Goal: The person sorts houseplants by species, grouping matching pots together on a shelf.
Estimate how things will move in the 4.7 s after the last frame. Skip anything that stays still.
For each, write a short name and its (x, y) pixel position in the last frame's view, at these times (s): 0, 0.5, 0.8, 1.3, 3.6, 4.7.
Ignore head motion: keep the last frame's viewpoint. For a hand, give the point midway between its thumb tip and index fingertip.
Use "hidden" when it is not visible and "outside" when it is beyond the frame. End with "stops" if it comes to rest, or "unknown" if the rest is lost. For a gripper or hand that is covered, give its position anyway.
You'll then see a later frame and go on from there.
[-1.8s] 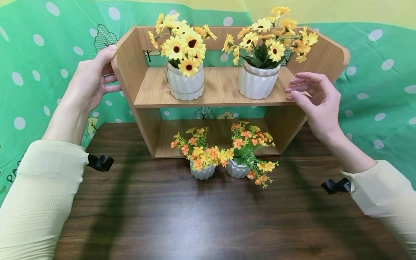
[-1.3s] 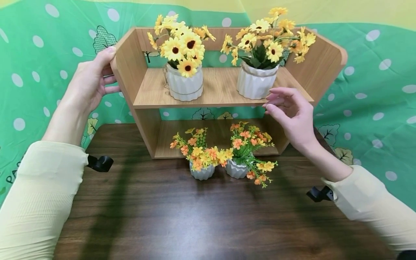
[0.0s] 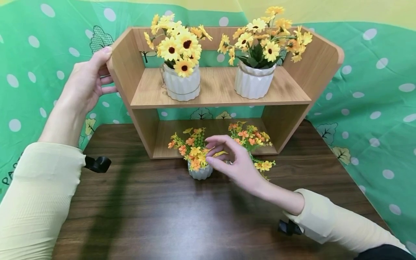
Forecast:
small white pot with yellow and orange flowers: (199, 159) (199, 159) (199, 159) (199, 159) hidden (187, 135)
right hand: (213, 150) (205, 176) (205, 188) (212, 184) unknown

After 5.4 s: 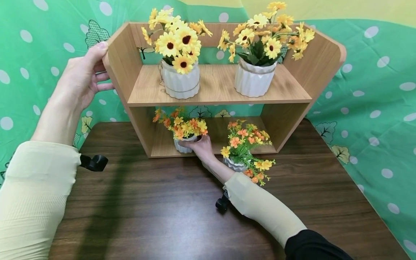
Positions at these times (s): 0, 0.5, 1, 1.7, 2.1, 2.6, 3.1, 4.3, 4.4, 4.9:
right hand: (192, 135) (190, 133) (189, 135) (189, 136) (189, 136) (194, 137) (194, 141) (197, 156) (198, 157) (200, 163)

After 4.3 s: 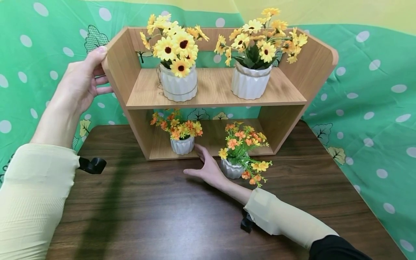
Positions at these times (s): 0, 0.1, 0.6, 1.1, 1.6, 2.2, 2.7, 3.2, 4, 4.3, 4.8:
right hand: (196, 158) (196, 159) (198, 165) (207, 176) (222, 191) (242, 194) (255, 187) (262, 176) (257, 162) (256, 162) (249, 165)

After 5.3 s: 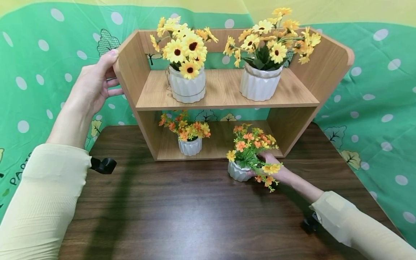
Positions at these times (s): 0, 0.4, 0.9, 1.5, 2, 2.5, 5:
small white pot with orange flowers and green sprigs: (247, 157) (248, 158) (251, 154) (251, 143) (250, 136) (249, 132) (249, 132)
right hand: (256, 166) (257, 168) (261, 164) (260, 149) (263, 140) (261, 136) (266, 143)

